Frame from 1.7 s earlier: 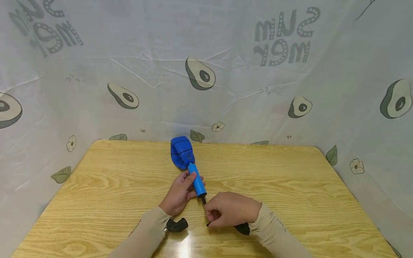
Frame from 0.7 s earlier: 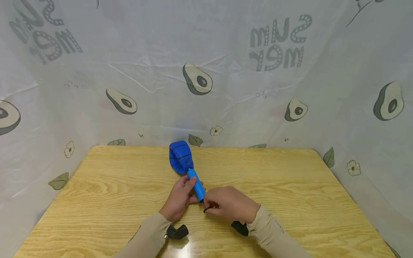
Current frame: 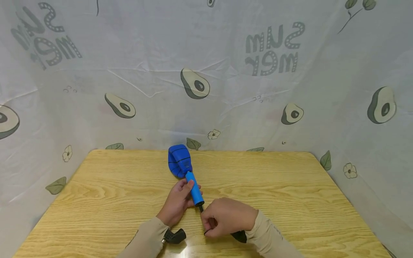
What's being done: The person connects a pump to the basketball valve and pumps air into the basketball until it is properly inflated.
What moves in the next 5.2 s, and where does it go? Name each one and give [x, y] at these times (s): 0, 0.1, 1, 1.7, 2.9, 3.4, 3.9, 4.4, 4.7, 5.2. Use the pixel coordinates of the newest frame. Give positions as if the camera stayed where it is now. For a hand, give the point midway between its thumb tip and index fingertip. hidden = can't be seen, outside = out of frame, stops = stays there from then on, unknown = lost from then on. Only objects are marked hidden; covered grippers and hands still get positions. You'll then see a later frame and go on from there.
deflated blue basketball: [179, 161] [180, 161] [180, 161] [181, 161] [181, 158] [180, 160] [179, 160] [166, 158] [166, 158] [169, 161]
blue hand pump with black plunger: [195, 190] [195, 190] [195, 190] [196, 190] [193, 185] [194, 188] [192, 187] [185, 182] [187, 182] [192, 184]
left hand: [197, 179] [197, 180] [199, 181] [198, 181] [197, 178] [196, 178] [193, 177] [182, 174] [187, 175] [193, 177]
right hand: [212, 234] [211, 232] [208, 217] [208, 230] [206, 211] [210, 212] [211, 212] [213, 204] stops

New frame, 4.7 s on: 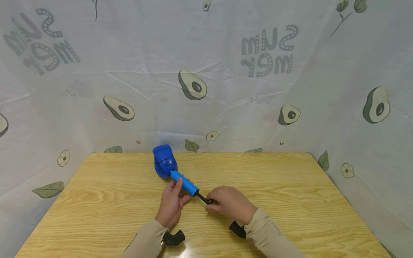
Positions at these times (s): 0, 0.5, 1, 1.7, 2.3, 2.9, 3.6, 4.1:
right hand: [211, 208] [211, 205] [212, 204] [218, 204] [212, 203] [213, 201] [220, 202] [213, 203]

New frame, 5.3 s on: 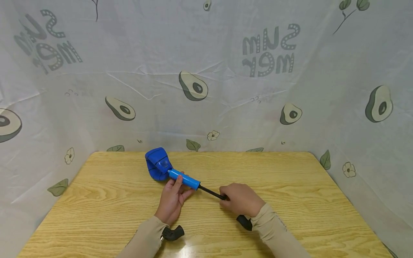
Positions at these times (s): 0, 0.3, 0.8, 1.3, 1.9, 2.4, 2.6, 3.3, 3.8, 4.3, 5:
blue hand pump with black plunger: [186, 180] [189, 182] [194, 184] [190, 182] [184, 178] [192, 183] [192, 183] [183, 177] [184, 179] [192, 183] [182, 177]
left hand: [186, 174] [190, 176] [195, 178] [189, 176] [183, 174] [192, 177] [192, 177] [181, 173] [183, 175] [191, 178] [179, 173]
right hand: [225, 203] [218, 203] [215, 201] [218, 197] [221, 195] [215, 197] [215, 197] [222, 195] [216, 197] [214, 197] [217, 190]

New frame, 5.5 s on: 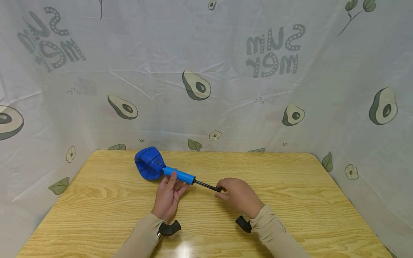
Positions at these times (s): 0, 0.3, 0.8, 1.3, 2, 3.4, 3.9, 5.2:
deflated blue basketball: [149, 163] [150, 163] [158, 167] [159, 167] [151, 164] [157, 167] [151, 164] [160, 169]
blue hand pump with black plunger: [181, 176] [183, 177] [192, 181] [193, 182] [183, 177] [190, 180] [182, 176] [194, 183]
left hand: [179, 172] [181, 173] [192, 176] [192, 176] [181, 172] [188, 173] [179, 171] [193, 176]

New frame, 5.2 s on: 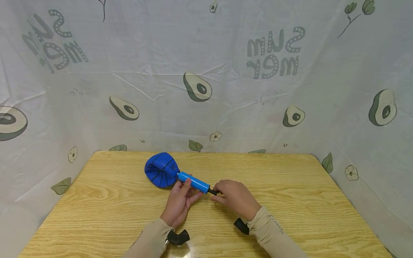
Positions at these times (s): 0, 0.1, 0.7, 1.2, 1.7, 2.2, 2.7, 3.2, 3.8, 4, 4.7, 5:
deflated blue basketball: [161, 170] [161, 170] [155, 167] [157, 168] [161, 170] [157, 169] [152, 166] [161, 170] [161, 170] [158, 169] [153, 166] [154, 167]
blue hand pump with black plunger: [195, 183] [195, 183] [187, 178] [191, 181] [196, 184] [190, 180] [184, 177] [195, 184] [194, 182] [191, 181] [184, 178] [188, 180]
left hand: [194, 177] [193, 176] [186, 172] [191, 177] [196, 178] [189, 174] [183, 173] [196, 178] [193, 176] [189, 174] [184, 172] [188, 175]

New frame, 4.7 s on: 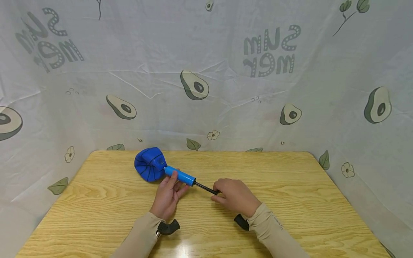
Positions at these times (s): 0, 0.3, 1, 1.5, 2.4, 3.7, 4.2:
deflated blue basketball: [150, 165] [152, 166] [159, 169] [155, 168] [148, 166] [147, 166] [155, 169]
blue hand pump with black plunger: [182, 177] [186, 179] [192, 183] [188, 179] [184, 178] [180, 176] [192, 182]
left hand: [181, 170] [186, 173] [193, 176] [186, 173] [183, 173] [178, 171] [192, 176]

